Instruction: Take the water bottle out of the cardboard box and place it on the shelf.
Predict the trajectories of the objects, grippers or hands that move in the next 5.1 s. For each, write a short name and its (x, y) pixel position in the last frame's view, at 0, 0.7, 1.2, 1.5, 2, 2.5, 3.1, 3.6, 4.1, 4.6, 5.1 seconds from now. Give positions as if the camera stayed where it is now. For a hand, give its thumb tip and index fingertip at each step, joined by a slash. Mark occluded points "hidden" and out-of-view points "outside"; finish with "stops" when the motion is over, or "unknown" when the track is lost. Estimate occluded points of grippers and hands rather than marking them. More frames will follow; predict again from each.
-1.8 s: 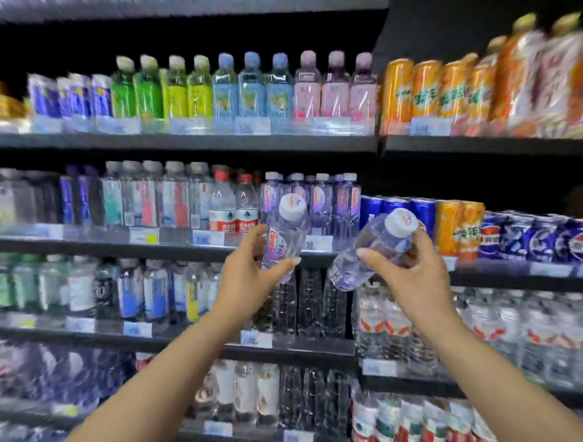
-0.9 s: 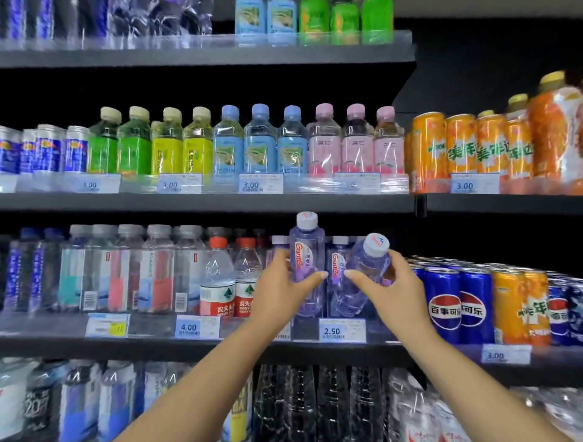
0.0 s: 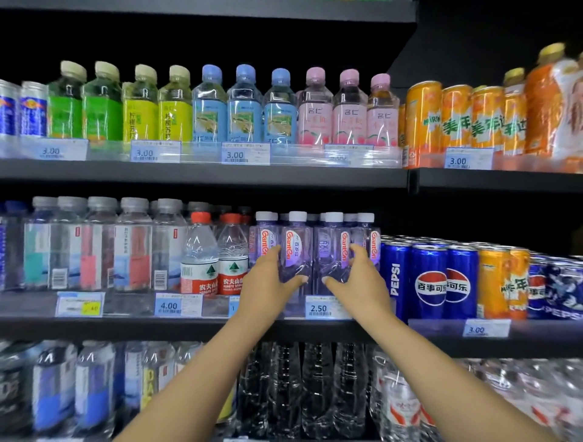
purple Ganten water bottle: (296, 255) (300, 254) (301, 254) (302, 254) (306, 254) (310, 255) (308, 254) (309, 253) (307, 253) (307, 253) (299, 253)
purple Ganten water bottle: (334, 255) (343, 255) (344, 254) stops
left hand: (307, 274)/(278, 242) (309, 278)/(285, 239) (307, 270)/(288, 222) (309, 269)/(290, 223) (312, 276)/(294, 222) (306, 270)/(298, 223) (289, 267)/(286, 224) (320, 267)/(304, 221) (313, 268)/(300, 220) (317, 267)/(305, 223) (303, 264)/(297, 219)
right hand: (323, 275)/(349, 243) (333, 278)/(361, 238) (332, 276)/(362, 233) (333, 275)/(361, 233) (338, 278)/(366, 234) (339, 274)/(362, 233) (335, 272)/(340, 226) (335, 272)/(341, 226) (335, 270)/(339, 228) stops

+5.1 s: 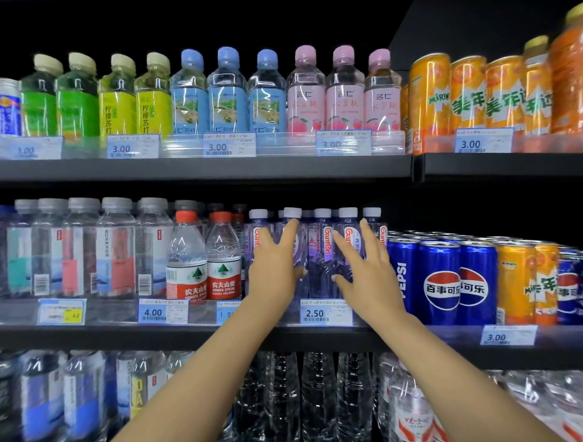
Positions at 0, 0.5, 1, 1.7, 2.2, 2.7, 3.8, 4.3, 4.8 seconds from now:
left hand: (299, 265)/(291, 216) (308, 265)/(297, 219) (305, 267)/(296, 216) outside/(272, 390) outside outside outside outside outside
right hand: (334, 273)/(337, 228) (335, 274)/(337, 227) (337, 275)/(337, 227) outside/(351, 381) outside unknown

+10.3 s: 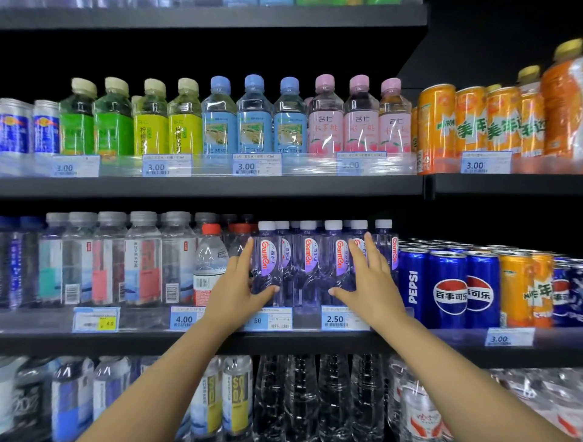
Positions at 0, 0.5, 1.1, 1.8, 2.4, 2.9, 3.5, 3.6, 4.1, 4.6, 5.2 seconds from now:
left hand: (277, 284)/(248, 234) (276, 282)/(248, 233) (214, 298)/(211, 247) (220, 294)/(211, 248) (220, 290)/(211, 243) (220, 293)/(211, 246) (317, 291)/(299, 233) (320, 290)/(300, 226) (316, 286)/(305, 227) (313, 285)/(303, 229) (339, 331)/(324, 280)
right hand: (329, 286)/(351, 236) (326, 289)/(340, 241) (261, 293)/(273, 236) (256, 289)/(271, 231) (266, 284)/(274, 231) (268, 277)/(273, 233) (330, 276)/(349, 230) (331, 276)/(349, 230) (337, 275)/(354, 230) (336, 276)/(353, 234) (377, 336)/(383, 281)

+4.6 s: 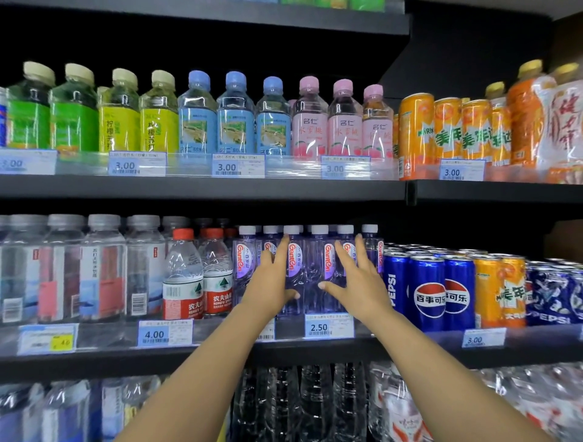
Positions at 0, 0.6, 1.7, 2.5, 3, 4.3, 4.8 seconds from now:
left hand: (296, 291)/(285, 233) (327, 340)/(310, 287) unknown
right hand: (319, 282)/(335, 239) (366, 345)/(370, 287) unknown

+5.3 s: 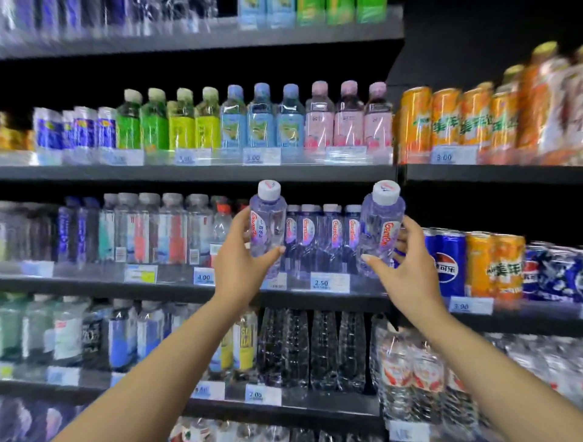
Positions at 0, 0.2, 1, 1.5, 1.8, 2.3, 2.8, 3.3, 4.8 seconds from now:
purple Ganten water bottle: (267, 230) (267, 222) (273, 240) (276, 239) (276, 239) hidden hidden hidden hidden
purple Ganten water bottle: (380, 230) (367, 228) (370, 245) (374, 245) (374, 245) hidden hidden hidden hidden
left hand: (284, 246)/(253, 207) (283, 236)/(259, 201) (287, 251)/(261, 222) (293, 282)/(272, 252) outside/(277, 407) outside outside outside outside
right hand: (361, 258)/(390, 217) (355, 250)/(379, 214) (360, 263)/(385, 233) (367, 300)/(376, 264) outside/(371, 423) outside outside outside outside

